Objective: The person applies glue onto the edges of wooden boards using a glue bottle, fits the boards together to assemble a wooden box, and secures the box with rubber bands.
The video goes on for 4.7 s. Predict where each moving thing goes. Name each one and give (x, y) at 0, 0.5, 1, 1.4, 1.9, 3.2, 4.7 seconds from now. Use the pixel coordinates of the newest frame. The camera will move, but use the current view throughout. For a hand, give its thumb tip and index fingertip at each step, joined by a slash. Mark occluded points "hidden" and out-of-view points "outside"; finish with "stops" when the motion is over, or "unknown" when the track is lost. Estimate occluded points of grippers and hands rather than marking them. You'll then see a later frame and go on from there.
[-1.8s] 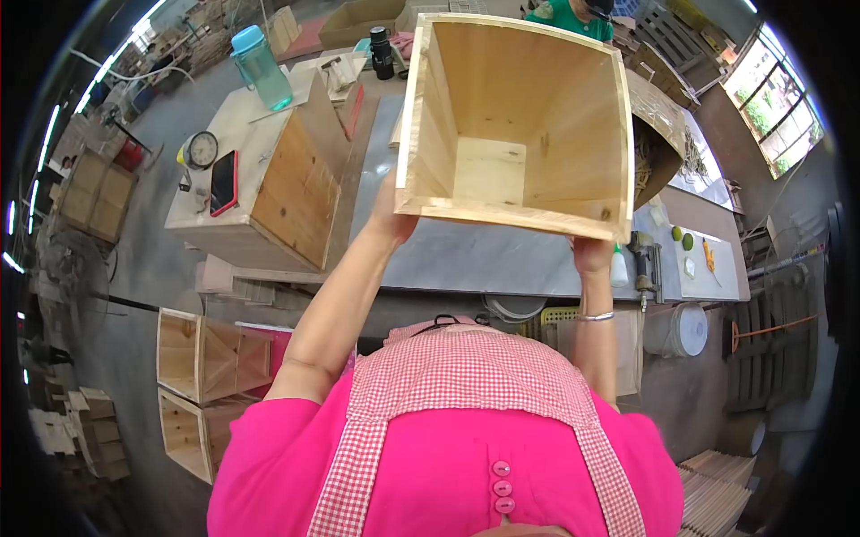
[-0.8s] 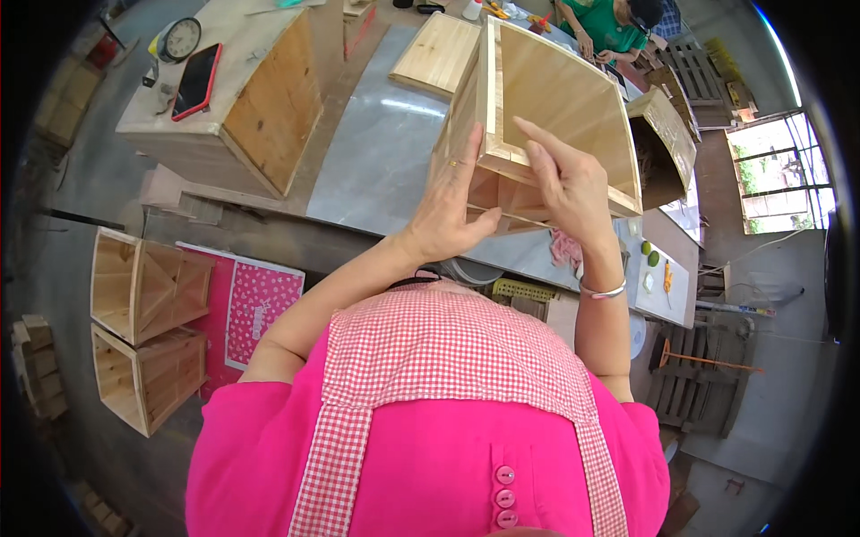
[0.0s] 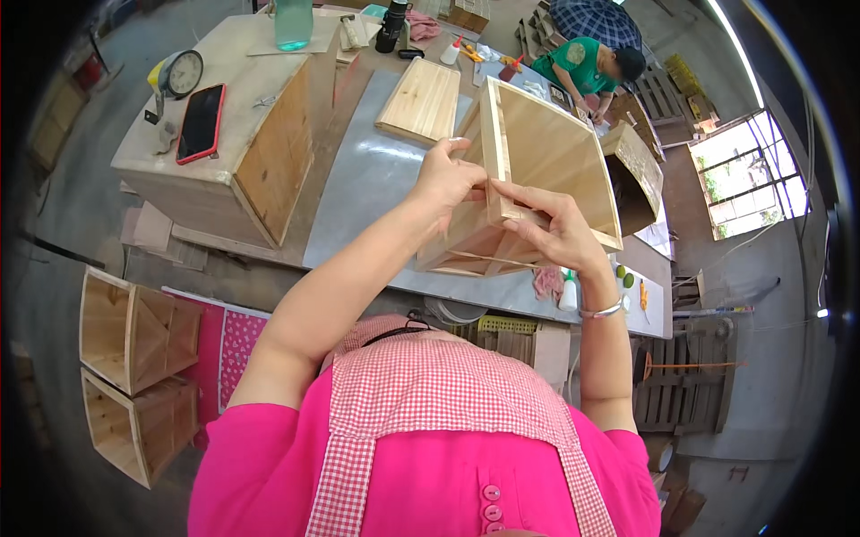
open wooden box: (524, 177) (525, 181) (525, 171) (511, 168) (514, 165) (527, 175) (576, 194)
tan rubber band: (477, 195) (478, 200) (482, 170) (474, 131) (475, 131) hidden hidden
small pink rag: (548, 282) (548, 282) (548, 282) (548, 282) (548, 282) hidden (614, 288)
left hand: (487, 174)/(467, 147) (453, 176)/(455, 152) (456, 134)/(465, 131) (441, 72)/(449, 76) (453, 70)/(471, 74) (436, 64)/(449, 68) (600, 286)/(598, 297)
right hand: (511, 226)/(498, 185) (508, 221)/(498, 182) (513, 225)/(499, 184) (514, 227)/(502, 187) (514, 224)/(500, 186) (508, 230)/(498, 189) (590, 275)/(581, 274)

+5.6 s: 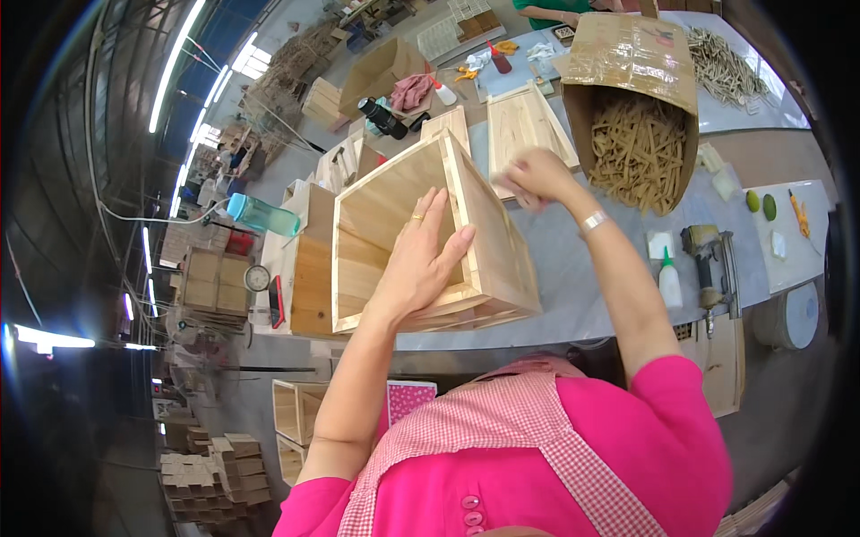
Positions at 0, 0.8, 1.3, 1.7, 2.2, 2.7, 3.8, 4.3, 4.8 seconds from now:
open wooden box: (427, 242) (429, 234) (423, 235) (419, 236) (415, 235) (422, 238) (373, 257) (360, 262) (363, 275)
small pink rag: (519, 189) (631, 289) (631, 289) (631, 289) (631, 289) (631, 289) hidden hidden hidden
left hand: (470, 231)/(441, 191) (461, 153)/(436, 132) (462, 155)/(436, 134) (462, 157)/(438, 135) (466, 149)/(439, 129) (427, 146)/(411, 120) (372, 196)/(379, 200) (360, 182)/(375, 173) (371, 175)/(380, 176)
right hand: (513, 172)/(525, 185) (466, 159)/(472, 179) (470, 130)/(474, 140) (466, 137)/(470, 146) (469, 129)/(473, 137) (552, 48)/(551, 28) (362, 219)/(357, 188) (353, 268)/(340, 242) (390, 329)/(358, 317)

